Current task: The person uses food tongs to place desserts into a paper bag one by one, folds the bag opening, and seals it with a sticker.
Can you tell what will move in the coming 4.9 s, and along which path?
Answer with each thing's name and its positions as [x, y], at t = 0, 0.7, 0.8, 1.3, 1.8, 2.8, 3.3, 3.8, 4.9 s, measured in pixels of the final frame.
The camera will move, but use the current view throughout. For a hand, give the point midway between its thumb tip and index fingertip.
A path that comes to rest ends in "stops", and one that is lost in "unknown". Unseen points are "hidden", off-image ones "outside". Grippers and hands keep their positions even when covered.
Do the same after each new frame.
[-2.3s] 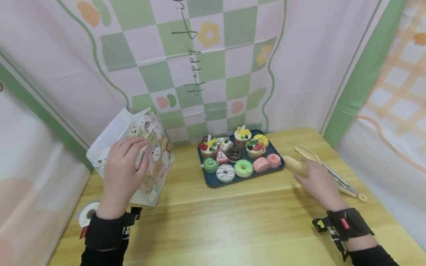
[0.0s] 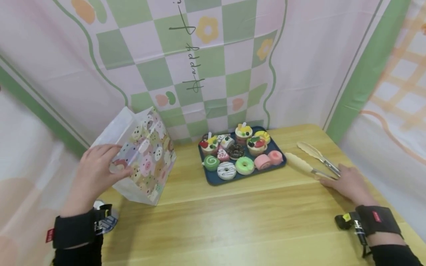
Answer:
cartoon-print paper bag: [138, 155] [136, 156] [136, 156] [133, 160] [134, 162] [141, 165] [149, 165] stops
yellow-tipped food tongs: [325, 168] [324, 167] [325, 167] [321, 165] [318, 161] [294, 163] [287, 165] [284, 166] [282, 167]
left hand: [136, 161] [134, 164] [134, 165] [141, 170] [142, 171] [157, 180] [166, 184] [166, 185] [162, 188]
right hand: [336, 177] [335, 179] [335, 179] [333, 177] [328, 170] [310, 166] [304, 169] [301, 171] [301, 174]

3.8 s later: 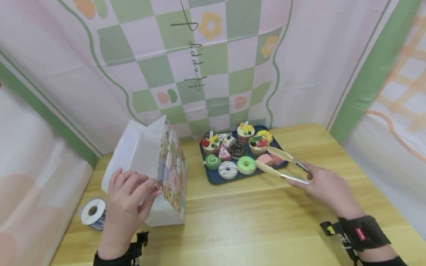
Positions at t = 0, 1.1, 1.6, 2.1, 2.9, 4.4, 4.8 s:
yellow-tipped food tongs: [292, 171] [291, 173] [292, 173] [294, 168] [275, 140] [197, 124] [177, 136]
pink cake roll: [264, 160] [264, 160] [264, 160] [263, 155] [237, 127] [152, 122] [136, 140]
left hand: [167, 186] [162, 188] [162, 194] [164, 193] [164, 193] [168, 194] [169, 193]
right hand: [304, 172] [304, 174] [304, 176] [306, 171] [286, 146] [213, 134] [192, 138]

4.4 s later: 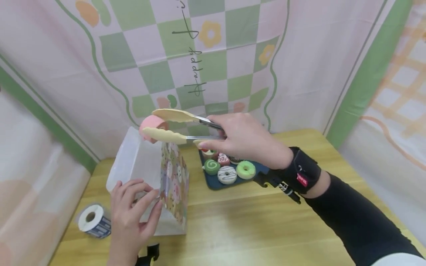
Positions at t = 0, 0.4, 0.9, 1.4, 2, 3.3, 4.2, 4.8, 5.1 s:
yellow-tipped food tongs: [197, 129] [177, 141] [183, 145] [184, 144] [190, 140] [249, 169] [265, 177] [267, 180] [268, 181]
pink cake roll: [152, 127] [136, 145] [147, 149] [148, 149] hidden hidden hidden hidden hidden
right hand: [213, 139] [193, 143] [203, 152] [204, 153] [207, 139] [260, 174] [277, 180] [281, 183] [281, 183]

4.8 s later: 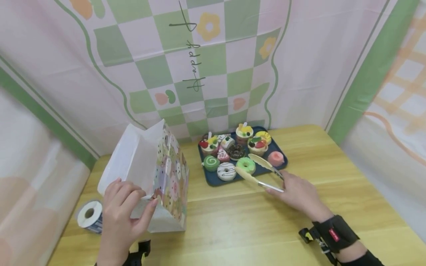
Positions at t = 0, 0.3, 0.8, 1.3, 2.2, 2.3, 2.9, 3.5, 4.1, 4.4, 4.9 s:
yellow-tipped food tongs: [268, 177] [268, 178] [268, 179] [270, 176] [267, 164] [266, 163] [260, 155] [242, 146] [228, 141] [218, 140] [199, 143]
green frosted donut: [246, 166] [246, 166] [245, 166] [246, 163] [239, 147] [239, 145] [229, 136] [206, 127] [189, 124] [178, 125] [158, 130]
right hand: [281, 181] [281, 180] [281, 182] [283, 180] [281, 174] [279, 170] [276, 167] [258, 158] [243, 152] [234, 153] [218, 155]

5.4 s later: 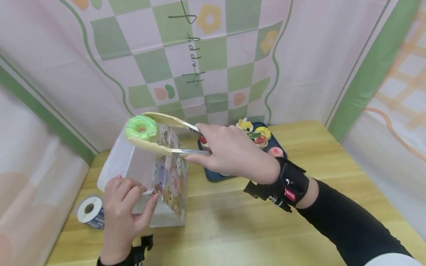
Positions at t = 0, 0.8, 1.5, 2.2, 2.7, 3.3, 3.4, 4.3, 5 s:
yellow-tipped food tongs: [183, 140] [175, 140] [207, 140] [228, 156] [234, 164] [240, 169] [241, 170] [245, 175] [246, 177]
green frosted donut: [141, 129] [142, 141] hidden hidden hidden hidden hidden hidden hidden
right hand: [203, 149] [194, 145] [222, 152] [241, 162] [248, 168] [255, 173] [256, 174] [259, 177] [258, 179]

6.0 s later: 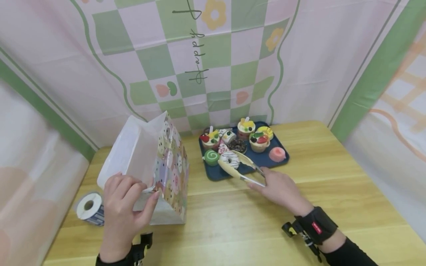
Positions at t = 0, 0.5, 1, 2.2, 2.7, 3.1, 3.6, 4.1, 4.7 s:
yellow-tipped food tongs: [249, 173] [248, 166] [246, 156] [234, 145] [229, 141] [224, 139] [211, 136] [201, 136] [184, 139]
white donut with chocolate stripes: [230, 160] [226, 153] [223, 141] [208, 130] [200, 125] [194, 122] [178, 118] [166, 119] [149, 123]
right hand: [262, 176] [260, 169] [258, 162] [249, 155] [244, 150] [240, 151] [227, 147] [217, 150] [204, 150]

